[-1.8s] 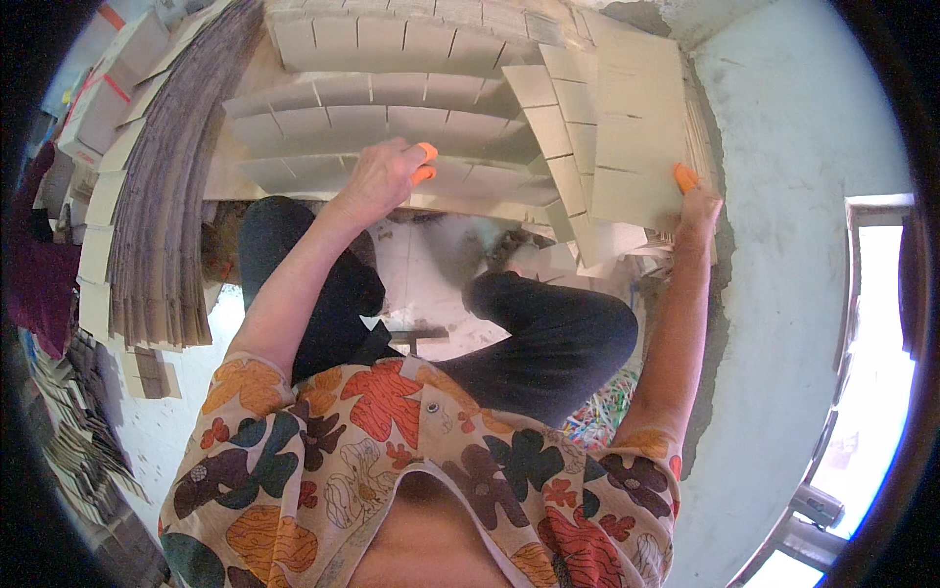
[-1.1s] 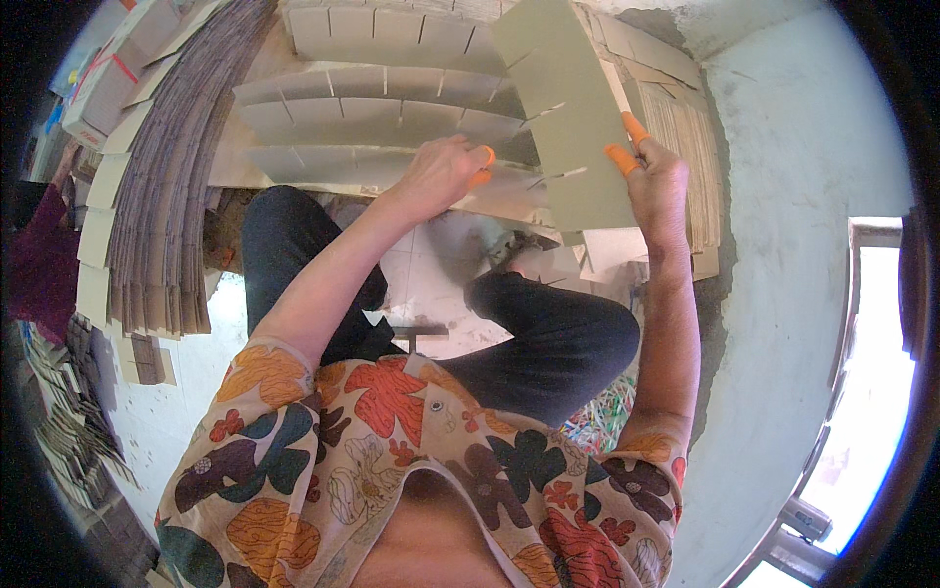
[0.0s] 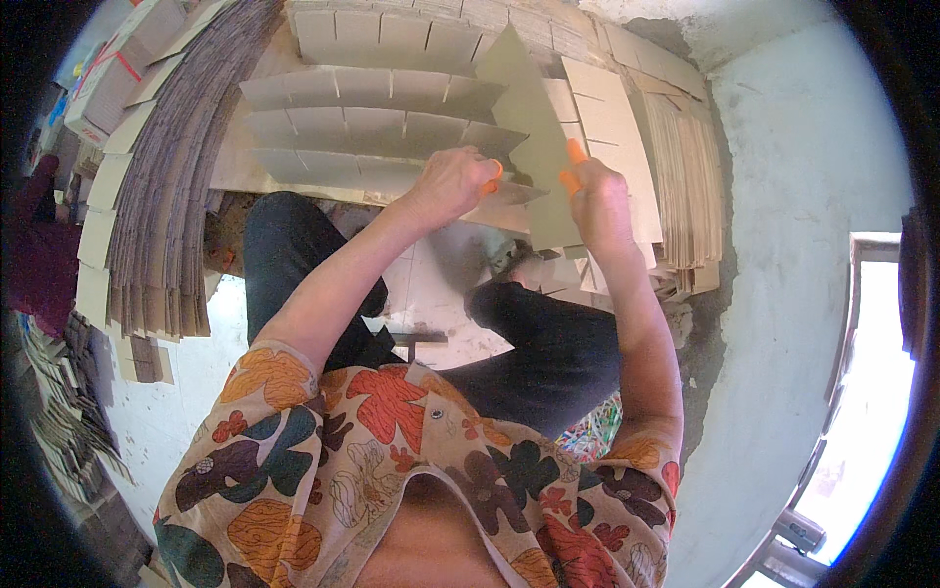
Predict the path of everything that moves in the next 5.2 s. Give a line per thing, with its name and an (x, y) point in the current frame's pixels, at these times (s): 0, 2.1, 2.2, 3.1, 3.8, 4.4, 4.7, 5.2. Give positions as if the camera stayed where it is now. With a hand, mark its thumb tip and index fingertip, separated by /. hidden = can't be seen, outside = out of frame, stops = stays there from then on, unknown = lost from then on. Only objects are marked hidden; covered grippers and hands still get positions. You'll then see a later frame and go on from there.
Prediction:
cardboard divider grid: (394, 132) (374, 133) (374, 133) (384, 134) (398, 138) (362, 135) (357, 130) (359, 126)
short slotted cardboard strip: (533, 140) hidden hidden (497, 148) stops
short slotted cardboard strip: (614, 140) (497, 116) (493, 120) (461, 141) (472, 145) stops
short slotted cardboard strip: hidden hidden hidden (599, 149) (620, 172) (506, 114) (450, 104) (432, 105)
left hand: (491, 185)/(487, 179) (433, 176)/(432, 170) (434, 175)/(433, 170) (441, 176)/(440, 170) (439, 180)/(437, 163) (377, 174)/(377, 161) (380, 169)/(379, 167) (384, 165)/(383, 164)
right hand: (566, 178)/(569, 168) (554, 131)/(559, 100) (552, 134)/(557, 106) (534, 147)/(534, 138) (656, 178)/(649, 180) (546, 94)/(567, 71) (475, 83)/(490, 46) (454, 84)/(456, 51)

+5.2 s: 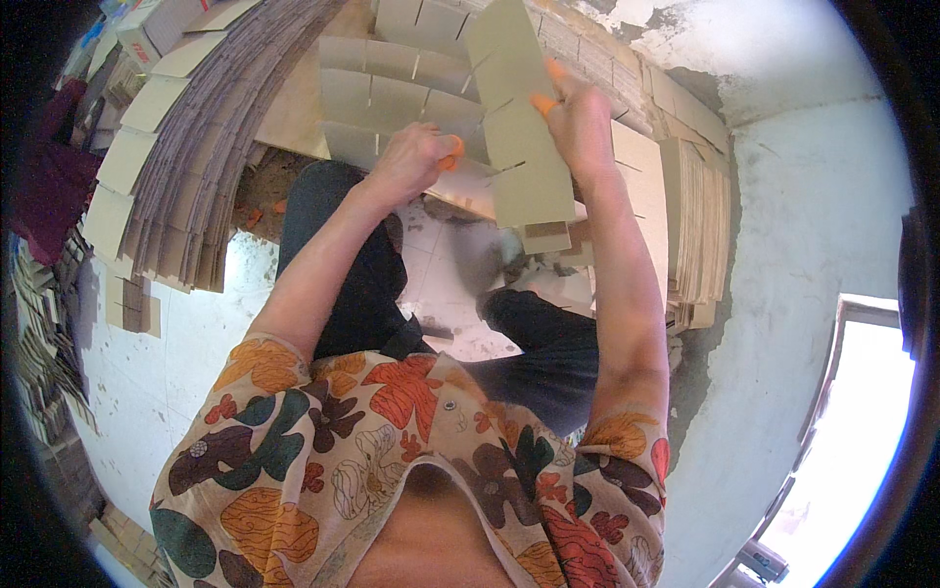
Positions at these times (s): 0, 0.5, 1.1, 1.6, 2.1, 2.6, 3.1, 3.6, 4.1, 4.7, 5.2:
cardboard divider grid: (433, 115) (439, 116) (471, 136) (483, 140) (463, 125) (434, 121) (413, 110) (452, 126) (475, 135) (475, 135) (397, 112)
short slotted cardboard strip: (519, 115) (497, 126) (494, 143) (494, 143) (494, 143) (494, 143) (494, 143) (494, 143) (494, 143) (494, 143) hidden
short slotted cardboard strip: (643, 198) (643, 198) (643, 198) (678, 233) (624, 177) (536, 127) (453, 102) (438, 137) (442, 137) (442, 137) hidden
short slotted cardboard strip: hidden hidden hidden (570, 150) (570, 150) (570, 150) (570, 150) (570, 150) (570, 150) (665, 144) (393, 76)
left hand: (450, 158)/(449, 156) (452, 165)/(452, 158) (448, 163)/(453, 154) (451, 161)/(455, 148) (446, 166)/(449, 134) (400, 156)/(402, 135) (407, 154)/(405, 143) (413, 153)/(413, 143) (427, 165)/(441, 114) (400, 160)/(398, 103) (366, 142)/(368, 126)
right hand: (537, 100)/(546, 71) (501, 115)/(507, 102) (647, 212)/(676, 207) (705, 224)/(700, 239) (665, 154)/(654, 157) (578, 91)/(603, 59) (483, 62)/(492, 35) (435, 100)/(444, 98) (605, 170)/(640, 152) (679, 175)/(680, 164) (461, 77)/(478, 37)

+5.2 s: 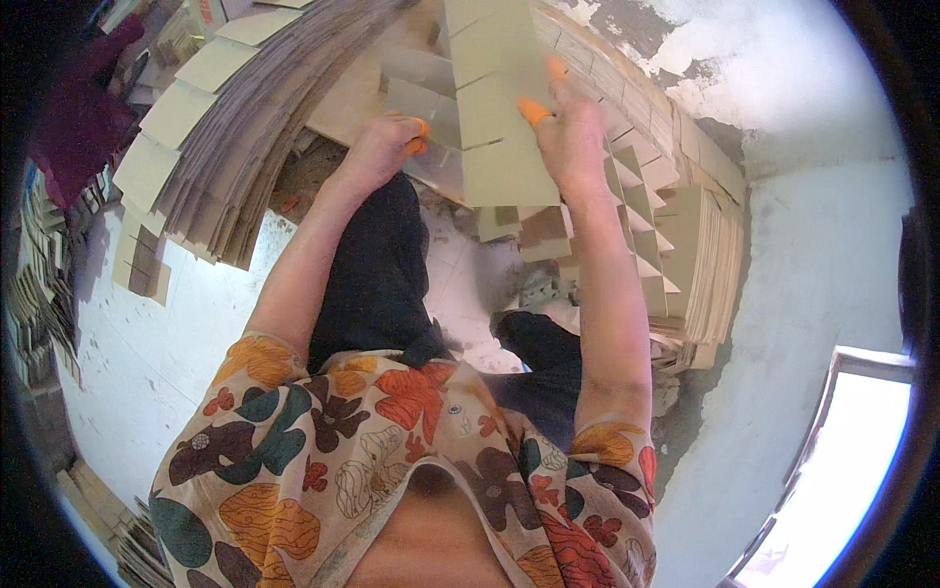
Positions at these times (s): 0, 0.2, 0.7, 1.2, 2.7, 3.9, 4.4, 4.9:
cardboard divider grid: (448, 125) (434, 118) (578, 161) (565, 160) (511, 174) hidden hidden hidden
short slotted cardboard strip: (499, 96) (470, 90) (450, 90) (445, 114) hidden hidden hidden hidden
short slotted cardboard strip: hidden hidden hidden hidden hidden (668, 250) (668, 250) (693, 247)
left hand: (419, 148)/(424, 133) (420, 147)/(422, 137) (424, 145)/(423, 138) (428, 146)/(431, 135) (468, 122)/(498, 102) (242, 47)/(244, 20) (403, 102)/(401, 84) (521, 138)/(517, 118)
right hand: (526, 105)/(547, 70) (502, 97)/(518, 64) (479, 105)/(489, 67) (460, 98)/(463, 92) (546, 199)/(555, 194) (687, 310)/(701, 303) (676, 286)/(693, 284) (714, 284)/(714, 289)

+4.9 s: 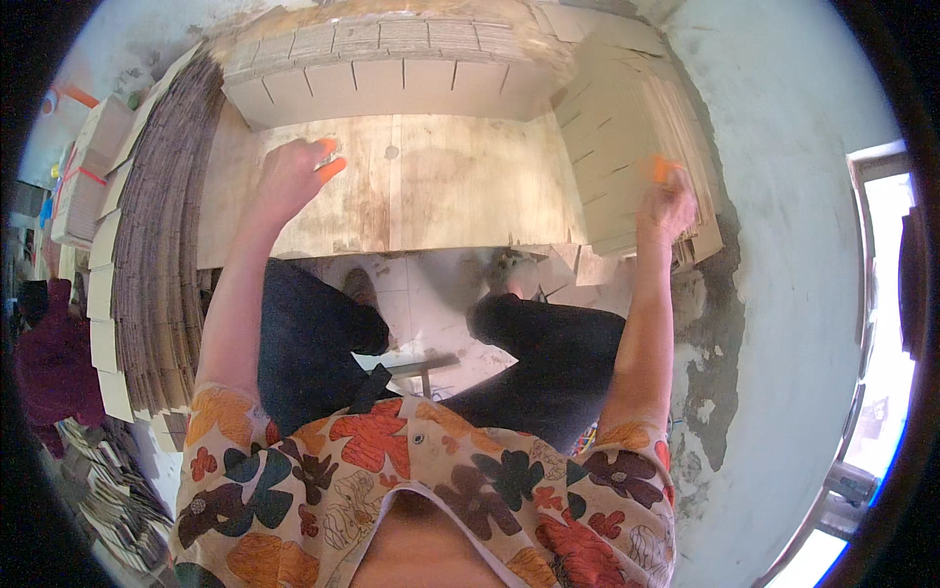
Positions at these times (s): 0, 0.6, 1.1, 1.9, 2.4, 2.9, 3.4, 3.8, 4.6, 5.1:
short slotted cardboard strip: (609, 140) (584, 56) (570, 64) (559, 78) (559, 75) (548, 72) (543, 70) (537, 74) (544, 83) (541, 105)
long slotted cardboard strip: (385, 91) (385, 91) (381, 104) (364, 129) (391, 161) (410, 221) stops
long slotted cardboard strip: hidden hidden hidden (383, 81) (383, 81) (383, 81) (376, 81) (379, 91) (394, 127) (407, 170)
left hand: (340, 165)/(329, 148) (464, 83)/(465, 58) (465, 92)/(468, 89) (472, 114)/(481, 105) (517, 154)/(502, 128) (463, 77)/(469, 54) (464, 75)/(467, 67) (471, 80)/(469, 78) (507, 111)/(502, 102) (469, 79)/(471, 52)
right hand: (663, 167)/(667, 171) (589, 130)/(616, 115) (575, 133)/(602, 109) (569, 140)/(591, 116) (557, 159)/(576, 124) (551, 163)/(579, 116) (551, 161)/(578, 112) (556, 166)/(571, 112) (555, 181)/(564, 129) (554, 212)/(568, 159)

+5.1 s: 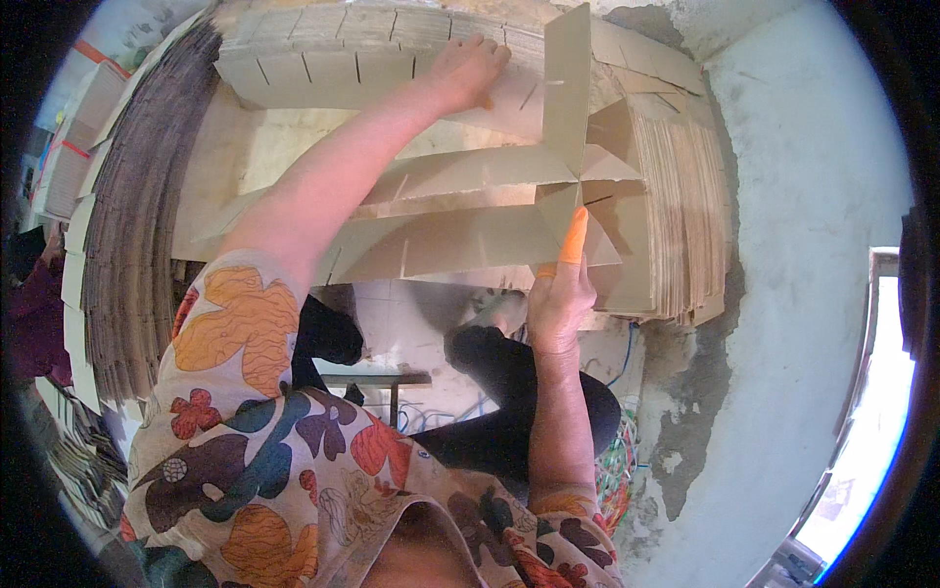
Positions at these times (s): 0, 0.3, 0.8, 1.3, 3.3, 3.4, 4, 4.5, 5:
short slotted cardboard strip: (564, 140) (564, 140) (567, 138) (562, 141) (512, 253) (512, 253) (512, 253) (512, 253) hidden
long slotted cardboard strip: (374, 79) (374, 79) (377, 80) (367, 85) (311, 206) (311, 206) (311, 206) hidden hidden
cardboard divider grid: hidden hidden hidden hidden (379, 206) (379, 206) (368, 195) (354, 201) (329, 199)
short slotted cardboard strip: hidden hidden hidden hidden (611, 184) (611, 184) (664, 167) (622, 189) (575, 175)
bunch of short slotted cardboard strips: hidden hidden hidden hidden hidden hidden (595, 172) (547, 202) (547, 202)
left hand: (488, 90)/(495, 59) (483, 86)/(500, 61) (488, 74)/(493, 71) (492, 77)/(498, 69) (351, 205)/(341, 175) (353, 211)/(343, 180) (369, 246)/(345, 231) (369, 250)/(344, 234) (407, 253)/(403, 217)
right hand: (555, 263)/(583, 211) (551, 261)/(579, 209) (548, 264)/(582, 210) (545, 269)/(577, 210) (628, 251)/(645, 229) (629, 251)/(646, 228) (706, 237)/(720, 228) (663, 251)/(658, 247) (641, 256)/(663, 222)

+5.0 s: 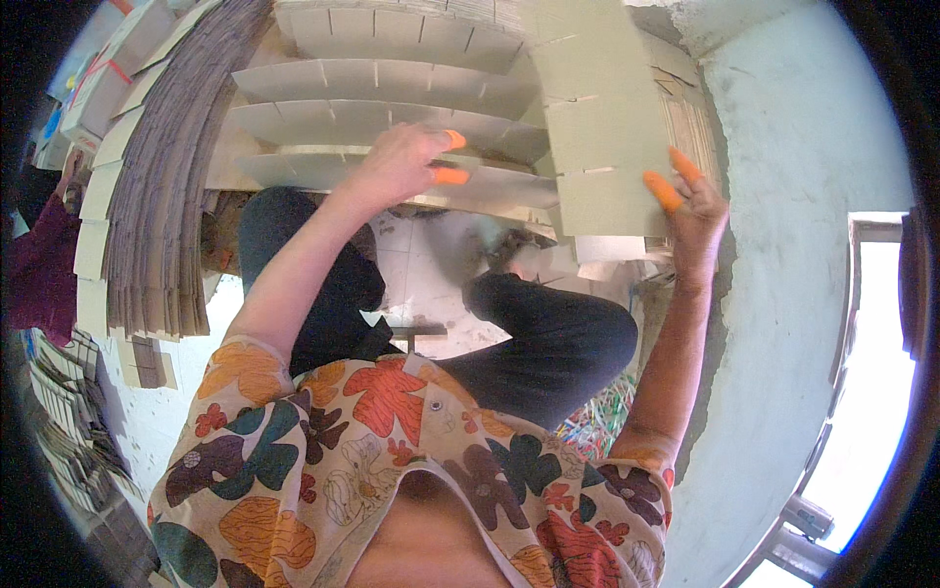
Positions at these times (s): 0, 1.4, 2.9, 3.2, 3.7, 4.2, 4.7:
cardboard divider grid: (394, 125) (383, 120) (394, 123) (371, 121) (369, 118) (371, 119) (385, 123)
short slotted cardboard strip: (602, 118) (514, 123) (506, 138) stops
short slotted cardboard strip: hidden (611, 132) (649, 110) (522, 100) (494, 101) (464, 119) (459, 138)
left hand: (461, 174)/(460, 144) (478, 171)/(473, 163) (466, 168)/(459, 145) (431, 168)/(426, 153) (433, 164)/(428, 155) (439, 164)/(437, 154) (441, 170)/(431, 148)
right hand: (654, 181)/(669, 158) (560, 175)/(565, 160) (682, 154)/(698, 148) (574, 133)/(590, 97) (540, 133)/(547, 90) (499, 138)/(500, 129) (614, 149)/(642, 133)

